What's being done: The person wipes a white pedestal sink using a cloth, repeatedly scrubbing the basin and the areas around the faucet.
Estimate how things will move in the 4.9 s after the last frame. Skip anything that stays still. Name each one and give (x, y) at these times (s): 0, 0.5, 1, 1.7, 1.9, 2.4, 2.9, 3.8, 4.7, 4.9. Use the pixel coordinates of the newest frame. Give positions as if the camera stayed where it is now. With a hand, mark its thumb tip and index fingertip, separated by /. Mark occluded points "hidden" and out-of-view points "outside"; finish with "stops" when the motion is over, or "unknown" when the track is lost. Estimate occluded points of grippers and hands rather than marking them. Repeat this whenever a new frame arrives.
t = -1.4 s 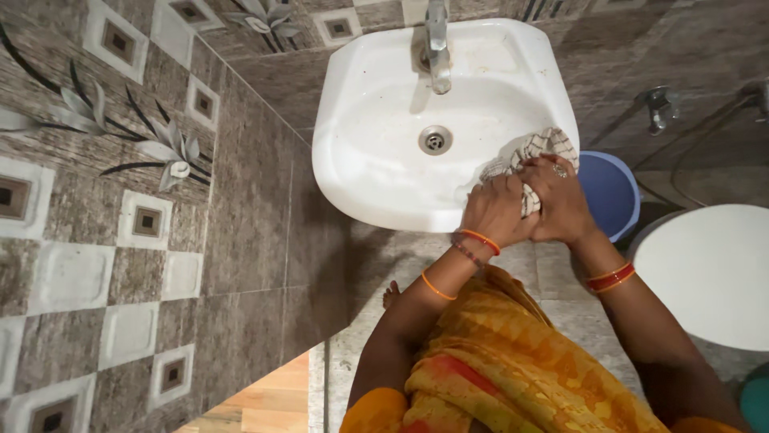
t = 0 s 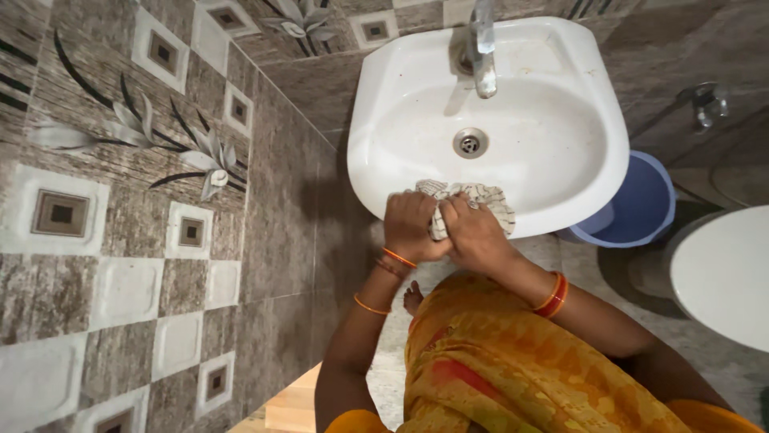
white cloth with dark stripes: (463, 207) (546, 192) (576, 169) (464, 198) (426, 189) (437, 195) (525, 196) (557, 187) (456, 199) (480, 209)
left hand: (449, 232)/(435, 205) (556, 226)/(526, 207) (584, 209)/(563, 193) (436, 228)/(428, 202) (403, 214)/(394, 184) (422, 219)/(408, 193) (525, 230)/(501, 208) (545, 235)/(529, 212) (445, 227)/(427, 208) (472, 238)/(454, 210)
right hand: (451, 242)/(445, 207) (545, 236)/(534, 199) (571, 216)/(567, 178) (431, 238)/(439, 194) (395, 227)/(407, 188) (422, 230)/(422, 196) (520, 235)/(509, 199) (530, 234)/(536, 196) (441, 240)/(438, 198) (467, 246)/(464, 205)

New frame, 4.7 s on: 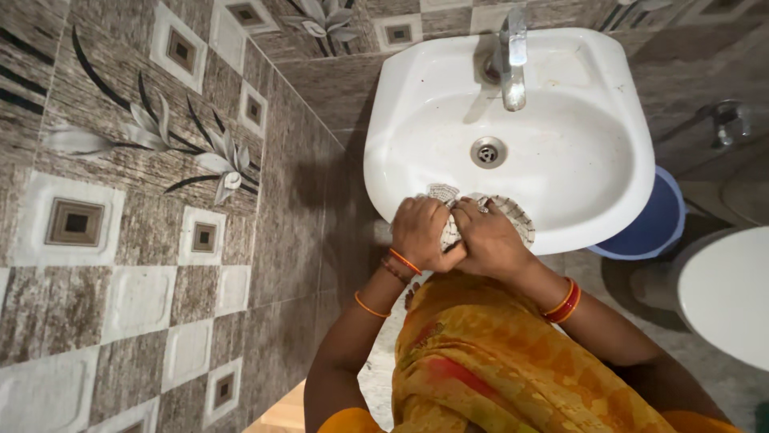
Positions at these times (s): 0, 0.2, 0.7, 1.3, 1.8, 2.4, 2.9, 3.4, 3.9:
white cloth with dark stripes: (473, 214) (498, 225) (578, 214) (488, 224) (436, 204) (493, 228) (606, 202) (590, 214) (469, 220)
left hand: (461, 242)/(444, 221) (489, 254)/(472, 225) (595, 257)/(575, 203) (479, 254)/(469, 215) (422, 221)/(413, 191) (489, 257)/(462, 229) (613, 240)/(589, 217) (578, 256)/(565, 224) (451, 256)/(447, 211)
right hand: (456, 254)/(455, 212) (483, 262)/(482, 220) (592, 257)/(590, 215) (475, 256)/(480, 209) (409, 237)/(426, 185) (485, 260)/(483, 221) (597, 251)/(589, 207) (570, 255)/(579, 214) (465, 263)/(464, 211)

